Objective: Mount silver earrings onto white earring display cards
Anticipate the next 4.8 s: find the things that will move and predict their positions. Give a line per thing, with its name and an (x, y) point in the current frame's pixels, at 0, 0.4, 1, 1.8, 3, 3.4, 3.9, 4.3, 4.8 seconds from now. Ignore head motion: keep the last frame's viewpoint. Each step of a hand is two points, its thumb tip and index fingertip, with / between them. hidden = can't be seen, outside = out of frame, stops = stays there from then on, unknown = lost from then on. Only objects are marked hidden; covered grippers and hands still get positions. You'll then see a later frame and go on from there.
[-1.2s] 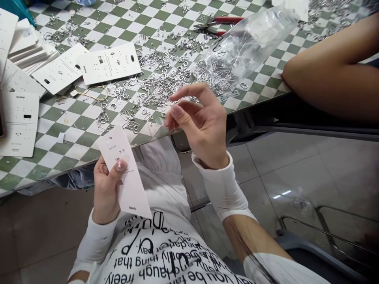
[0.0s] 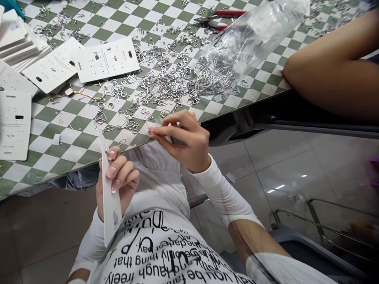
white earring display card: (110, 189) (115, 189) (123, 183) (126, 168) (131, 171) (129, 173) (123, 174) (125, 174) (128, 174)
left hand: (108, 148)/(110, 161) (115, 159)/(115, 160) (116, 159)/(128, 156) (125, 163)/(126, 159) (128, 169)/(125, 164) (124, 164)/(123, 163) (120, 166)/(117, 165) unknown
right hand: (152, 134)/(149, 131) (146, 135)/(146, 137) (123, 166)/(128, 165) (122, 175)/(130, 165) (137, 181)/(137, 174) (160, 129)/(156, 123) (158, 123)/(158, 127) (131, 164)/(137, 160) (134, 155)/(138, 156)

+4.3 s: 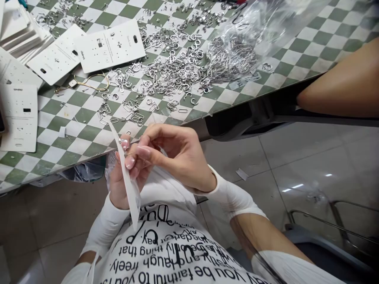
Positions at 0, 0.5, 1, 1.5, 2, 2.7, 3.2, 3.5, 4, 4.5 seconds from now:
white earring display card: (129, 166) (131, 166) (133, 166) (133, 167) (137, 172) (139, 162) (141, 166) (139, 178) (102, 166) (106, 160)
right hand: (134, 156)/(141, 153) (138, 147)/(142, 148) (135, 150)/(141, 149) (136, 149)/(142, 152) (135, 150)/(140, 153) (136, 158)/(140, 149) (140, 164)/(144, 155) (137, 176)/(141, 171) (139, 103)/(140, 98) (130, 103)/(135, 106)

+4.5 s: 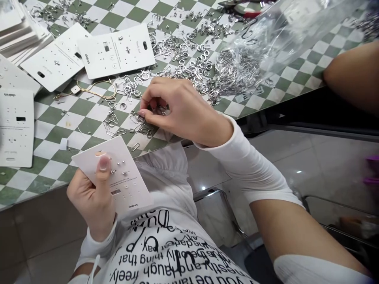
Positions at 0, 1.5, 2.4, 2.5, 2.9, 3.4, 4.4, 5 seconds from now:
white earring display card: (115, 178) (111, 173) (158, 175) (160, 177) (156, 168) (163, 173) (146, 189) (138, 199)
small silver stud earring: (113, 171) (107, 166) hidden hidden hidden (155, 163) (138, 175) (130, 178)
small silver stud earring: hidden (144, 106) (138, 160) (138, 162) (135, 159) hidden hidden hidden
left hand: (106, 155)/(109, 175) (102, 167)/(101, 164) (154, 169)/(130, 145) (156, 170)/(132, 146) (155, 167)/(128, 145) (144, 158)/(137, 160) (124, 168)/(125, 172) (127, 166)/(112, 187)
right hand: (140, 113)/(145, 117) (146, 103)/(152, 106) (145, 154)/(144, 163) (147, 155)/(146, 165) (158, 158)/(150, 163) (170, 138)/(172, 117) (194, 99)/(191, 97) (225, 41)/(225, 19)

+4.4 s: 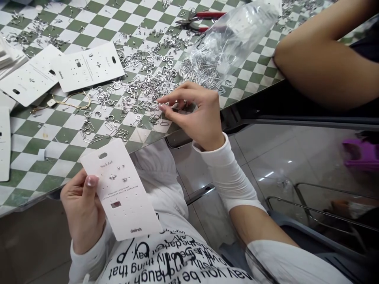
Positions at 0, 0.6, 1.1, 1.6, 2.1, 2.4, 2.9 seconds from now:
white earring display card: (121, 190) (112, 200) (104, 200) (106, 199) (95, 204) (96, 206) (91, 207)
small silver stud earring: (113, 177) (104, 181) (95, 181) (98, 181) (87, 187) (87, 185) (87, 179)
left hand: (95, 171)/(102, 176) (95, 169)/(90, 192) (81, 167)/(87, 179) (86, 166)/(90, 171) (67, 177)/(71, 196) (71, 179)/(85, 184) (69, 173)/(87, 169)
right hand: (161, 105)/(158, 104) (178, 57)/(175, 40) (175, 55)/(178, 31) (169, 42)/(168, 39) (146, 127)/(141, 129) (151, 127)/(144, 130) (148, 138)/(142, 138)

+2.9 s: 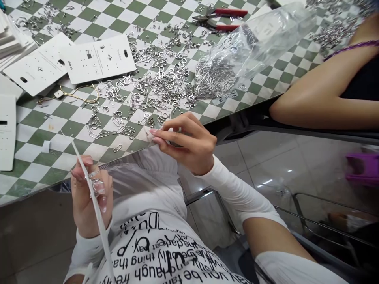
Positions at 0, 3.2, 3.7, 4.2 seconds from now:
white earring display card: (95, 204) hidden hidden (132, 214)
small silver stud earring: (92, 175) hidden hidden (131, 211)
right hand: (155, 136)/(149, 136) (120, 174)/(124, 171) (123, 177)/(125, 173) (121, 196)/(128, 197)

